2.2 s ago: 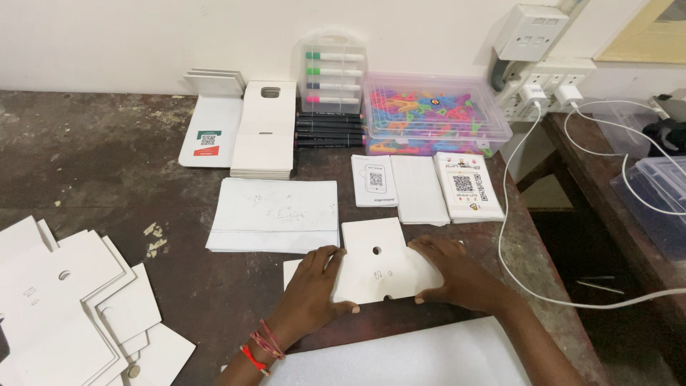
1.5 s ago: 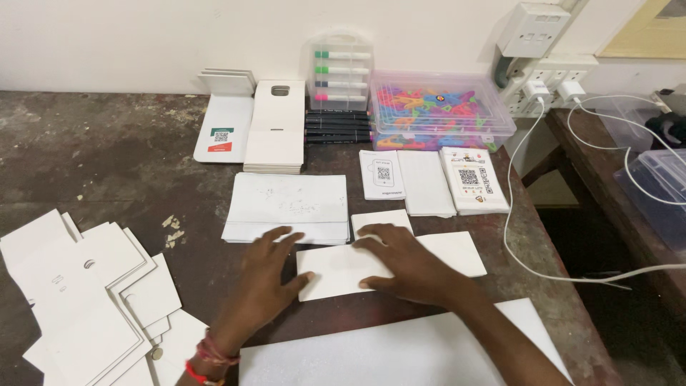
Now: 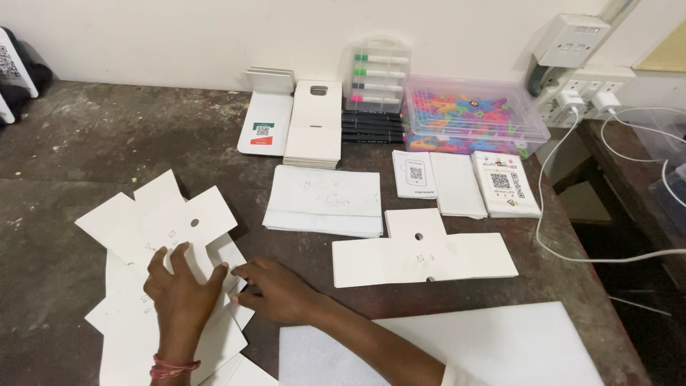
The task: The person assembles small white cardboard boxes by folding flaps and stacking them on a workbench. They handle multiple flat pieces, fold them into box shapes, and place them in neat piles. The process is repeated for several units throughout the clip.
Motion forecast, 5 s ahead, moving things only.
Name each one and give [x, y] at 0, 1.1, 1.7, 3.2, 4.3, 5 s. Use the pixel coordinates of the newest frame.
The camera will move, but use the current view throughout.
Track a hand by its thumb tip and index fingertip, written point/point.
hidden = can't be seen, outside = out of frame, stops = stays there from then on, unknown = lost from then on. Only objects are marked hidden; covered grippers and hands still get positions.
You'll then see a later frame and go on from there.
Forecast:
white T-shaped cardboard box blank: [166, 237] [281, 247] [343, 232] [428, 258] [423, 258] [422, 257]
left hand: [226, 271]/[183, 249] [239, 268]/[250, 212] [322, 271]/[303, 203] [399, 294]/[399, 247] [394, 291]/[393, 246] [393, 291]/[393, 246]
right hand: [236, 302]/[236, 275] [349, 239]/[334, 235] [397, 269]/[394, 202] [476, 290]/[465, 229] [473, 287]/[464, 229] [472, 287]/[465, 235]

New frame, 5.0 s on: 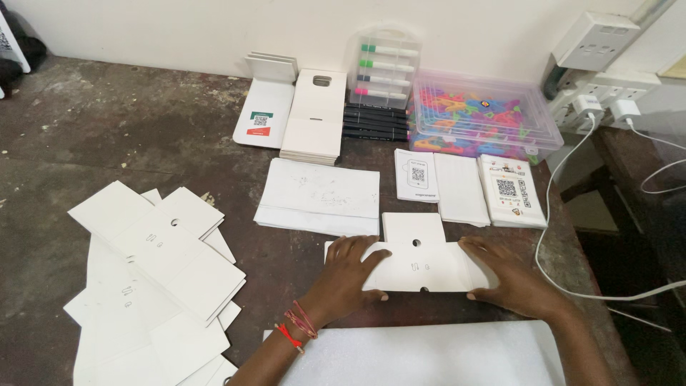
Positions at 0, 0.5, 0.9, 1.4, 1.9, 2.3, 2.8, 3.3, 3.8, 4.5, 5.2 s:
white T-shaped cardboard box blank: [154, 240] [154, 240] [154, 240] [154, 239] [175, 244] [213, 248] [293, 255] [394, 260] [420, 267] stops
left hand: [386, 301]/[389, 253] [386, 303]/[374, 245] [289, 265]/[275, 229] [202, 264]/[175, 249] [178, 281]/[175, 251] [171, 291]/[184, 231] [255, 294]/[251, 218] [353, 300]/[350, 233] [377, 303]/[380, 249] stops
right hand: [470, 301]/[467, 244] [461, 304]/[454, 233] [320, 324]/[310, 268] [203, 322]/[207, 263] [220, 303]/[231, 246] [278, 297]/[273, 235] [377, 294]/[355, 225] [475, 300]/[458, 230] [498, 301]/[478, 237] [497, 301]/[475, 240] [493, 297]/[471, 236]

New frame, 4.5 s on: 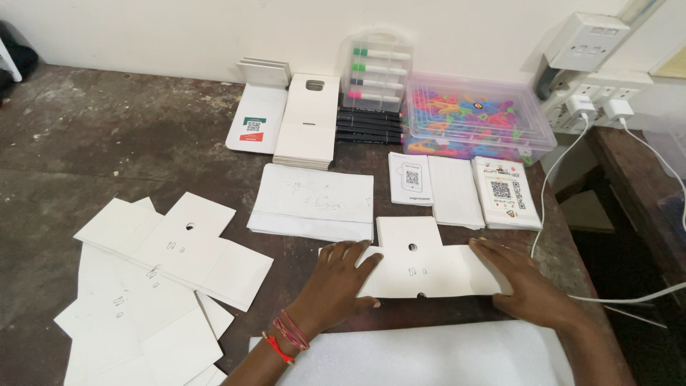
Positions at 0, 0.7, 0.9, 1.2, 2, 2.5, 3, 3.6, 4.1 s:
white T-shaped cardboard box blank: [176, 247] [176, 247] [176, 247] [176, 247] [176, 247] [176, 247] [176, 247] [183, 246] [201, 261]
left hand: [375, 307]/[379, 255] [375, 306]/[377, 256] [377, 307]/[378, 256] [375, 307]/[378, 257] [378, 306]/[377, 251] [377, 305]/[376, 251] [305, 267]/[299, 231] [260, 283]/[243, 243] [281, 300]/[263, 261]
right hand: [495, 303]/[473, 242] [491, 299]/[469, 239] [490, 298]/[469, 238] [492, 299]/[469, 240] [456, 304]/[456, 239] [452, 302]/[450, 239] [332, 296]/[328, 251] [305, 343]/[304, 313] outside/[300, 335]

